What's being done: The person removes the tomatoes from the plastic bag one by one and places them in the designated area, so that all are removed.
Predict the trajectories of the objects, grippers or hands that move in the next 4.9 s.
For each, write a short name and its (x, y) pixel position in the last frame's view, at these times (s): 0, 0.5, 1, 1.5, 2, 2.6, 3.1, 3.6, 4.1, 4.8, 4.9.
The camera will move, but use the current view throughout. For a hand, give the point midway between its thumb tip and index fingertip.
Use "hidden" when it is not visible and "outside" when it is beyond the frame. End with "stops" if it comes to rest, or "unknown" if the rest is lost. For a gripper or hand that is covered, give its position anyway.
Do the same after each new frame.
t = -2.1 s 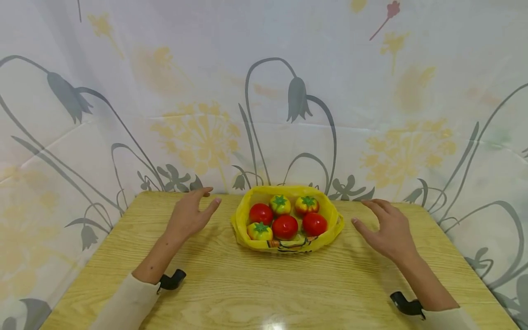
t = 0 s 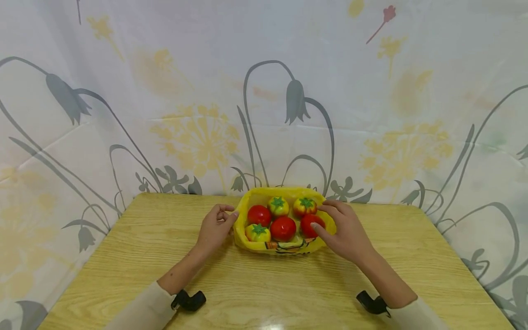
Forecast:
red tomato: (312, 225) (312, 225) (311, 223) (309, 226) (310, 225) (311, 219) (314, 215) (322, 209) (334, 203) (347, 199) (349, 198)
right hand: (317, 217) (311, 216) (305, 217) (305, 222) (305, 227) (308, 220) (310, 215) (319, 208) (331, 202) (345, 196) (347, 195)

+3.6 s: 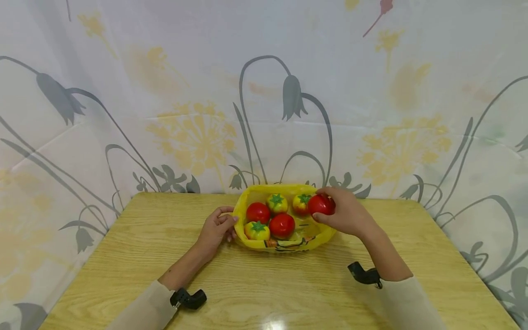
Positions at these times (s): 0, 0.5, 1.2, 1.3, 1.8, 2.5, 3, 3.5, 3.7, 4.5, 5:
red tomato: (321, 205) (333, 200) (346, 195) (348, 195) (351, 194) (349, 199) (349, 203) stops
right hand: (318, 205) (330, 199) (344, 192) (346, 191) (350, 189) (350, 192) (350, 195) (350, 198) (351, 198) (351, 194) (346, 189)

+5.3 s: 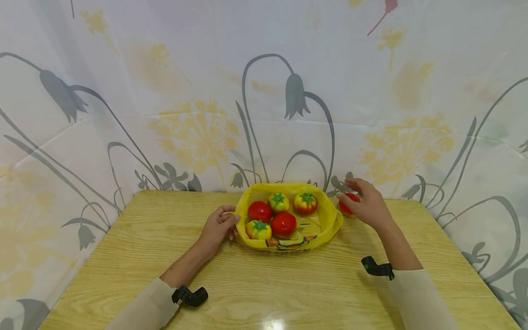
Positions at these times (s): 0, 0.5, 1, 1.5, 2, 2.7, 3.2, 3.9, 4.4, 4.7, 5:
right hand: (343, 188) (331, 189) (319, 194) (307, 202) (294, 211) (287, 221) (285, 223) (286, 227) (286, 229) (287, 226) (289, 223)

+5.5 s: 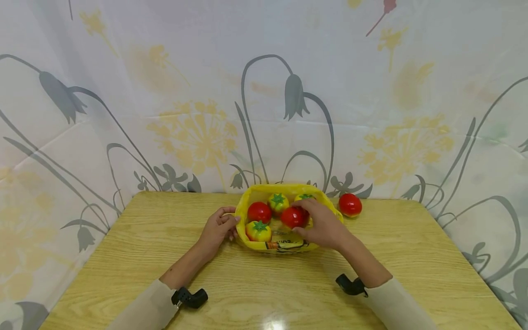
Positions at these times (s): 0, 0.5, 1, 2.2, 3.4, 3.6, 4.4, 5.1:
red tomato: (294, 218) (302, 212) (311, 203) (335, 192) (350, 189) (353, 189) (364, 190) (371, 193)
right hand: (295, 218) (301, 212) (312, 203) (338, 192) (352, 188) (354, 189) (364, 188) (372, 190)

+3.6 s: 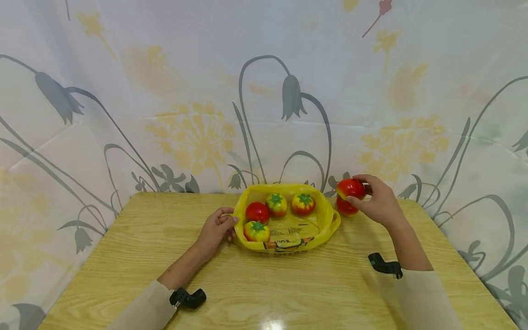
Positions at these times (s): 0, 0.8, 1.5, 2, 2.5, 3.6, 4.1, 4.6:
red tomato: (351, 189) (361, 189) (368, 193) (371, 195) (372, 198) (373, 204) stops
right hand: (352, 188) (362, 188) (369, 190) (373, 193) (373, 196) (374, 201) (373, 200) (373, 193)

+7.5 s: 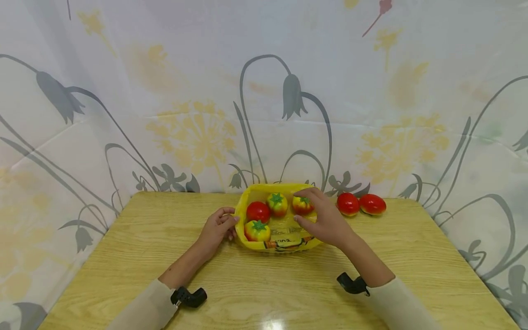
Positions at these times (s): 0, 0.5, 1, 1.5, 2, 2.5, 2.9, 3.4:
right hand: (295, 207) (280, 218) (270, 227) (260, 231) (257, 233) (260, 233) stops

